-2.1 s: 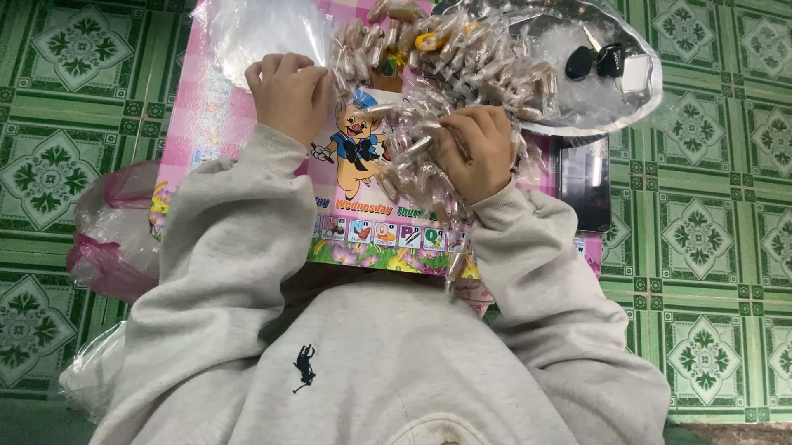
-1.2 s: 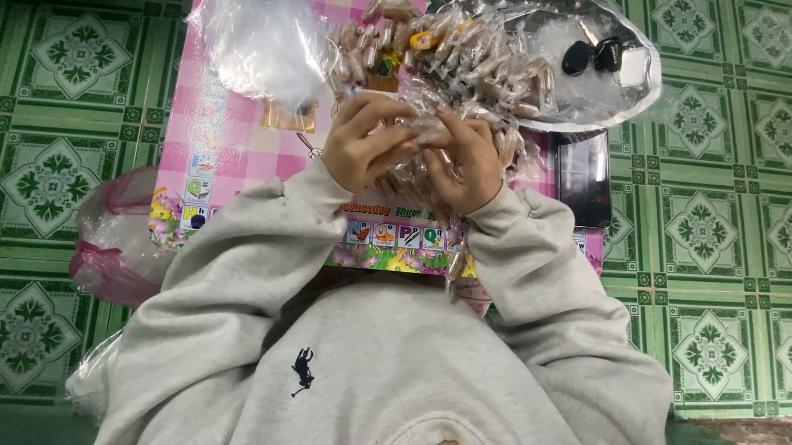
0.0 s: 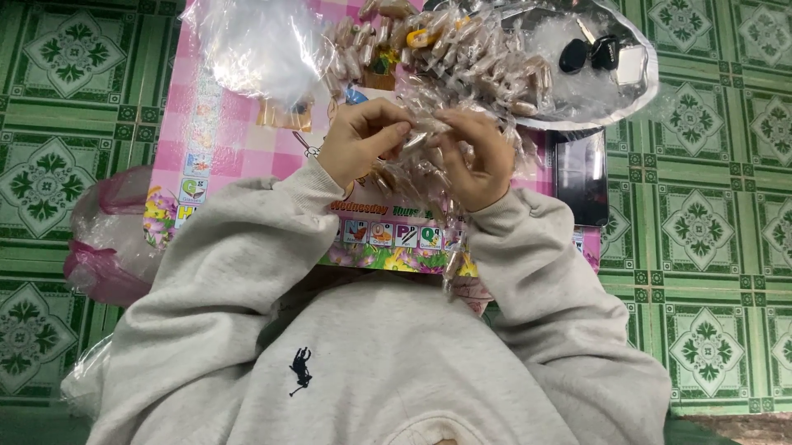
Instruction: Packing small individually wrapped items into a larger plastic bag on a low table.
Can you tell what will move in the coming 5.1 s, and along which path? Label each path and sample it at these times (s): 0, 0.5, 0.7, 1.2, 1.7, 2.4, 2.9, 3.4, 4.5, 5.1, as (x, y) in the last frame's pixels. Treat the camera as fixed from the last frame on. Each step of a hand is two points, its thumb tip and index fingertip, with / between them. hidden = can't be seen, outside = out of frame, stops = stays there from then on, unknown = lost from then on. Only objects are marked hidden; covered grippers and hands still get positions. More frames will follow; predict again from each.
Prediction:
small bunch of wrapped brown candies: hidden hidden hidden hidden hidden (348, 58) (345, 66) (335, 70) (349, 104) (354, 116)
left hand: (408, 126)/(414, 122) (404, 132)/(406, 117) (413, 147)/(412, 135) (403, 121)/(405, 118) (389, 103)/(389, 90) (365, 86)/(368, 75) (343, 85)/(349, 60) (336, 85)/(325, 56) (419, 133)/(426, 128) (438, 176)/(444, 149)
right hand: (440, 135)/(442, 113) (442, 141)/(475, 73) (438, 141)/(476, 68) (446, 129)/(431, 123) (454, 121)/(442, 104) (457, 116)/(441, 108) (455, 117)/(436, 114) (451, 120)/(432, 118) (453, 121)/(431, 120) (459, 118)/(438, 116)

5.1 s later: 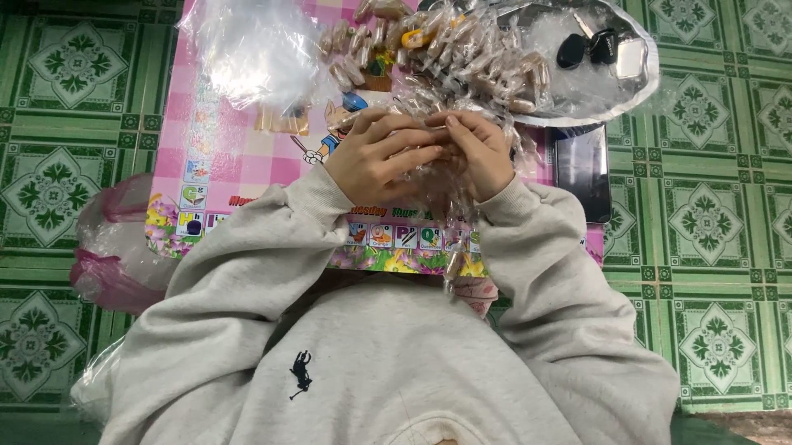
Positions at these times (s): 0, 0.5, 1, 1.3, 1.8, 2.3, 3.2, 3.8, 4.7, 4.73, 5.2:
left hand: (436, 176)/(441, 149) (430, 165)/(431, 162) (428, 166)/(432, 162) (429, 170)/(430, 168) (427, 165)/(421, 161) (415, 153)/(421, 128) (427, 154)/(411, 151) (417, 141)/(416, 117) (407, 128)/(416, 123) (407, 127)/(415, 122) (405, 127)/(411, 119)
right hand: (457, 118)/(436, 116) (445, 123)/(429, 124) (442, 123)/(426, 124) (440, 129)/(426, 132) (438, 131)/(423, 124) (416, 166)/(413, 118) (432, 143)/(420, 114) (428, 144)/(425, 106) (432, 134)/(428, 105) (432, 134)/(429, 105) (434, 130)/(429, 115)

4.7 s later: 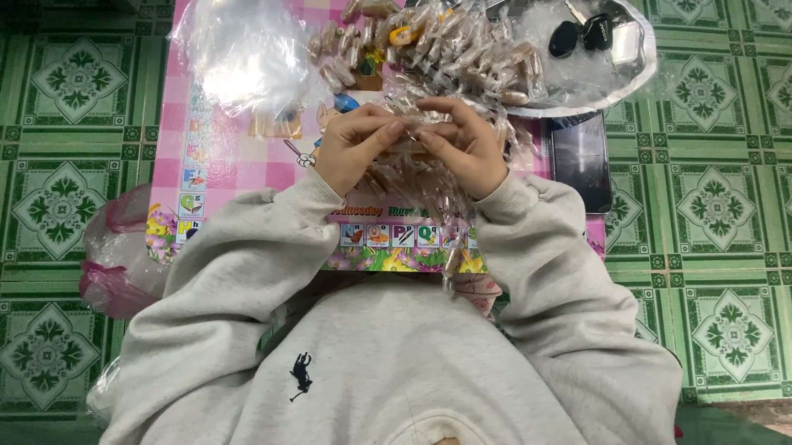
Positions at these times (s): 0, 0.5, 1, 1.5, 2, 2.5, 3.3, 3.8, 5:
clear plastic bag of wrapped candies: (412, 143) (410, 143) (406, 136) (405, 134) (406, 131) (404, 130) (403, 127) (413, 126) (417, 128)
left hand: (400, 125)/(408, 120) (398, 125)/(402, 117) (387, 111)/(388, 115) (388, 110)/(387, 116) (386, 109)/(388, 113) (384, 107)/(387, 111) (381, 105)/(388, 106) (426, 150)/(419, 141) (416, 138)/(425, 131)
right hand: (425, 131)/(421, 101) (427, 127)/(421, 112) (429, 124)/(424, 112) (427, 123)/(421, 113) (432, 121)/(425, 111) (435, 120)/(427, 111) (433, 123)/(422, 112) (434, 128)/(421, 117) (439, 123)/(429, 112)

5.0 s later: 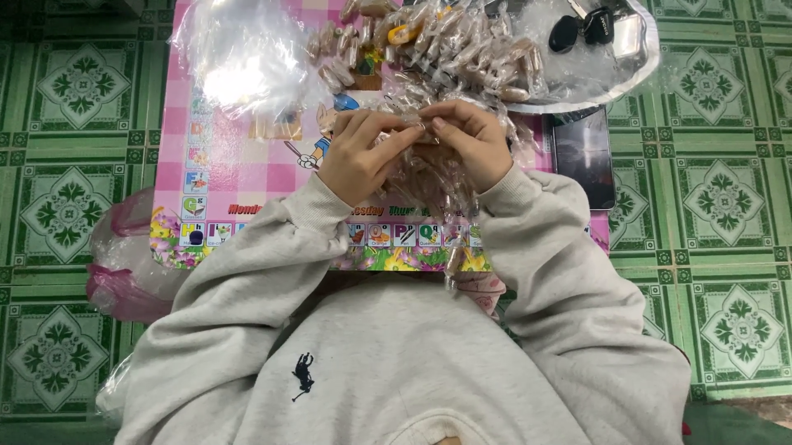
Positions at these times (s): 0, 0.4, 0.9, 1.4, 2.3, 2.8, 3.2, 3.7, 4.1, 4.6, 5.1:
left hand: (411, 137)/(420, 130) (401, 135)/(419, 130) (405, 141)/(419, 133) (413, 137)/(420, 131) (410, 132)/(415, 133) (404, 130)/(413, 128) (406, 134)/(407, 114) (400, 127)/(405, 110) (395, 127)/(406, 104) (396, 126)/(391, 85) (395, 124)/(390, 85)
right hand: (436, 121)/(426, 110) (433, 125)/(423, 116) (431, 127)/(420, 119) (432, 126)/(421, 114) (427, 124)/(416, 112) (440, 111)/(427, 88) (436, 121)/(434, 80) (430, 129)/(432, 80) (430, 140)/(435, 71) (429, 141)/(432, 73) (427, 141)/(428, 78)

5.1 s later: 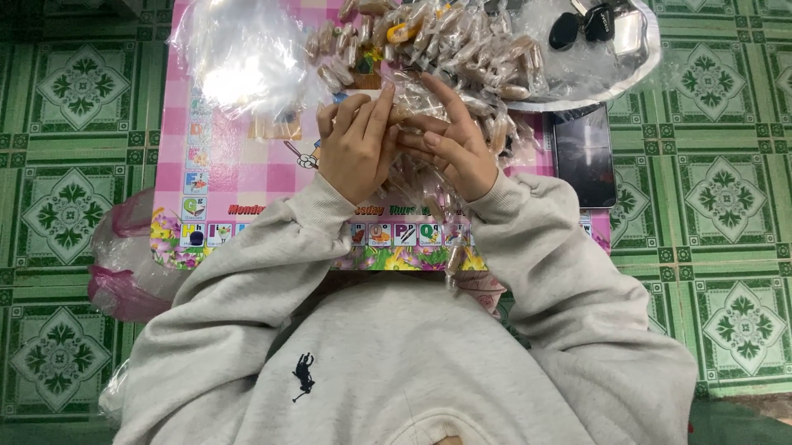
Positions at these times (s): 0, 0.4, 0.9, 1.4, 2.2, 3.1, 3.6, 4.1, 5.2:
clear plastic bag of wrapped candies: (415, 114) (417, 116) (415, 135) (421, 134) (409, 148) (420, 152) (418, 146) (406, 147) (408, 145)
left hand: (395, 123)/(389, 83) (382, 140)/(395, 90) (402, 143)/(418, 109) (394, 143)/(415, 119) (390, 134)/(417, 119) (402, 158)/(413, 138) (397, 151)/(413, 129) (385, 128)/(409, 125) (393, 136)/(394, 120)
right hand: (427, 140)/(428, 76) (417, 142)/(424, 83) (421, 120)/(413, 112) (423, 137)/(429, 100) (418, 150)/(403, 132) (429, 120)/(438, 165) (432, 114)/(436, 157) (415, 131)/(427, 155) (431, 116)/(409, 119)

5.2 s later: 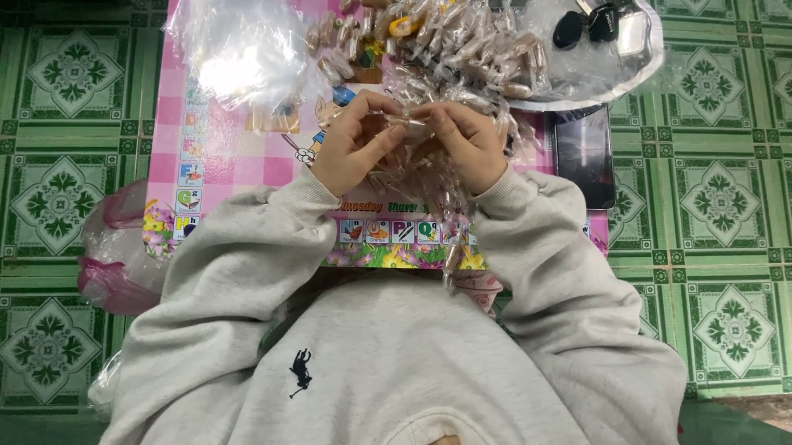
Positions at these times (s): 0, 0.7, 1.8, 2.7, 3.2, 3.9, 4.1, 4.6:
clear plastic bag of wrapped candies: (413, 138) (406, 136) (404, 128) (401, 131) (399, 128) (418, 137) (418, 138) (420, 126)
left hand: (398, 129)/(400, 113) (407, 136)/(395, 112) (407, 152)/(396, 79) (397, 127)/(380, 86) (376, 118)/(369, 87) (418, 131)/(418, 132) (415, 129)/(415, 129) (408, 127)/(416, 121)
right hand: (437, 110)/(415, 112) (415, 133)/(412, 111) (435, 126)/(435, 106) (410, 140)/(420, 105) (425, 136)/(433, 96) (430, 122)/(426, 109) (431, 119)/(422, 109) (453, 112)/(437, 87)

